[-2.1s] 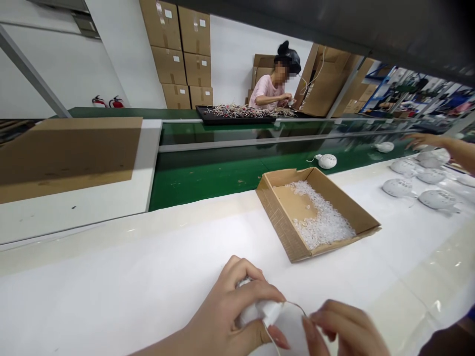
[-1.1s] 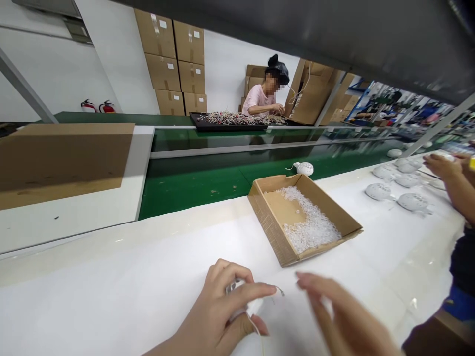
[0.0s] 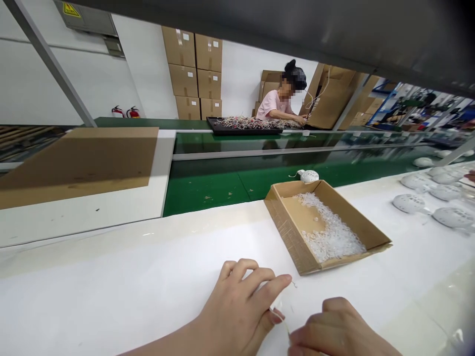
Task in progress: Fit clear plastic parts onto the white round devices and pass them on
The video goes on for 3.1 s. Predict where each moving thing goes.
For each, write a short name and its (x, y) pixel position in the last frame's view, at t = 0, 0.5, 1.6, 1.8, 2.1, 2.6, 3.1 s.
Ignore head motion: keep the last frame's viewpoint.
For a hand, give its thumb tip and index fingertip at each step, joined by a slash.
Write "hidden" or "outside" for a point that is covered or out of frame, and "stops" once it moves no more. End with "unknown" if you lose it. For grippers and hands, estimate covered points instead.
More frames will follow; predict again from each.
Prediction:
white round device with wires: (310, 176) (310, 176) (310, 176) (310, 176) (310, 176) (271, 179) (262, 209)
left hand: (277, 308)/(288, 283) (266, 309)/(285, 273) (273, 317)/(279, 264) (277, 318)/(278, 267) (269, 272)/(273, 240) (276, 174)/(271, 173) (259, 197)/(258, 202)

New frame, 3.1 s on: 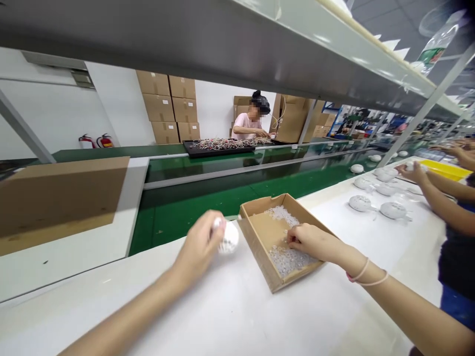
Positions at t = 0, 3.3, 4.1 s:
white round device with wires: (226, 236) (251, 346) (248, 338)
left hand: (225, 223)/(227, 228) (262, 347)/(273, 340) (259, 347)/(271, 343)

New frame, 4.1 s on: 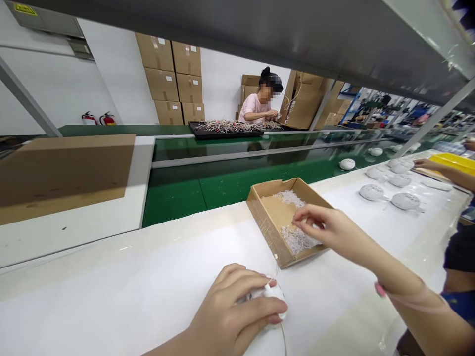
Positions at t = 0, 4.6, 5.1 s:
white round device with wires: (347, 164) (308, 156) (297, 194)
right hand: (296, 225)/(295, 228) (301, 179)/(298, 162) unknown

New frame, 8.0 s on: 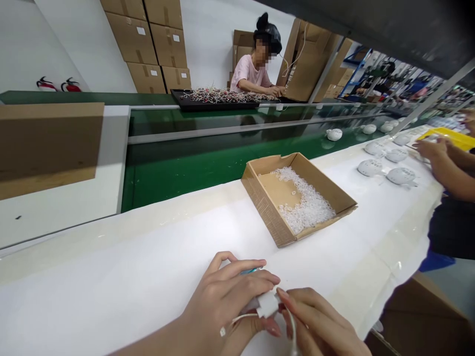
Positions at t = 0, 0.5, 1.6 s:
white round device with wires: (261, 295) (263, 289) (253, 325)
left hand: (278, 315)/(278, 302) (275, 306)/(280, 289) (254, 281)/(256, 300)

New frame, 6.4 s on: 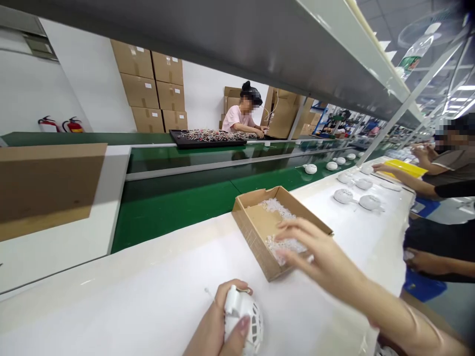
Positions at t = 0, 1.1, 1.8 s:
white round device with wires: (244, 320) (251, 340) (254, 342)
left hand: (239, 318)/(240, 294) outside/(275, 324) outside/(276, 326)
right hand: (275, 254)/(271, 250) (289, 301)/(283, 293) (296, 316)/(294, 311)

